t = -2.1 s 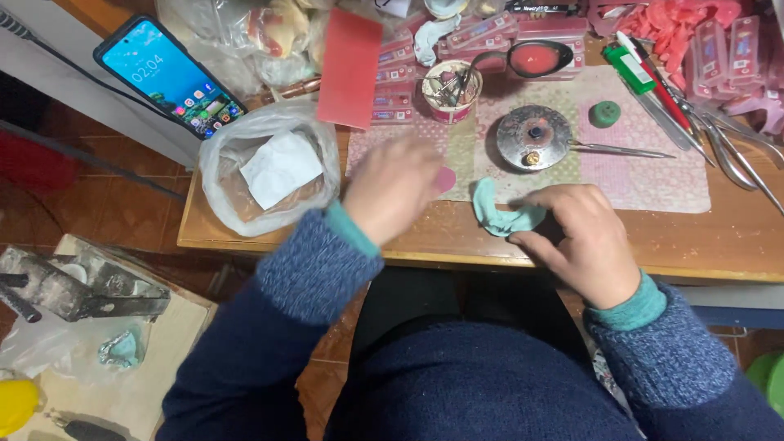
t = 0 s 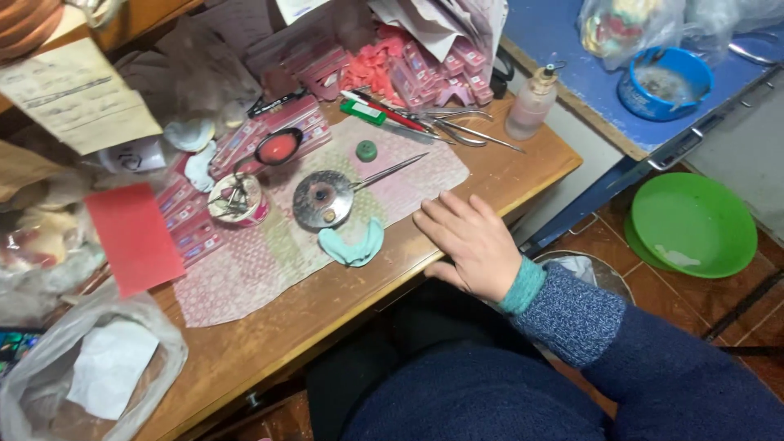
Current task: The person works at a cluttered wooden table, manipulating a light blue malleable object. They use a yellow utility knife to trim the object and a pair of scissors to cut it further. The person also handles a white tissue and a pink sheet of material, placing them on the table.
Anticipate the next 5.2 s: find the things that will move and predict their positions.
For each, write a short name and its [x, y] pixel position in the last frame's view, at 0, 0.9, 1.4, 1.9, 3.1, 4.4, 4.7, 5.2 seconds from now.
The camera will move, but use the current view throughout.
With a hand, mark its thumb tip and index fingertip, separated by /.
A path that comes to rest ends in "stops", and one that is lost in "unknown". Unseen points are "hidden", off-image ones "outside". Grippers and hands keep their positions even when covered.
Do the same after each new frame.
mauve-pink wax plate: hidden hidden [320, 335] [422, 200] [346, 186] [321, 209] [321, 210] [317, 197]
right hand: [429, 271]/[419, 215] [557, 203]/[574, 214] [441, 264]/[461, 254] [420, 217]/[416, 215] [376, 181]/[375, 173] [354, 194]/[349, 191] [353, 192]/[348, 190] [350, 186]/[346, 183]

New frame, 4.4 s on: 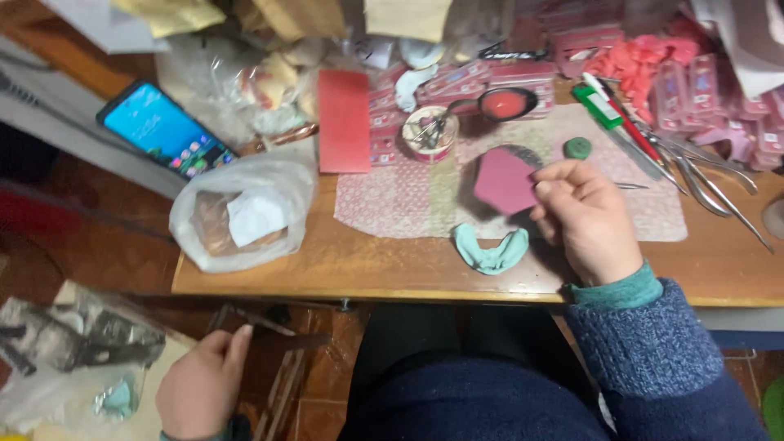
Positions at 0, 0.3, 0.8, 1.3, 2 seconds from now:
mauve-pink wax plate: [506, 180] [506, 181] [513, 168] [499, 193] [483, 169]
left hand: [246, 337]/[232, 348] [308, 303]/[266, 334] [460, 124]/[455, 144] [476, 157]/[474, 174] [458, 148]/[458, 170]
right hand: [549, 185]/[546, 179] [549, 183]/[545, 177] [554, 175]/[552, 170] [534, 200]/[553, 190] [559, 175]/[568, 173]

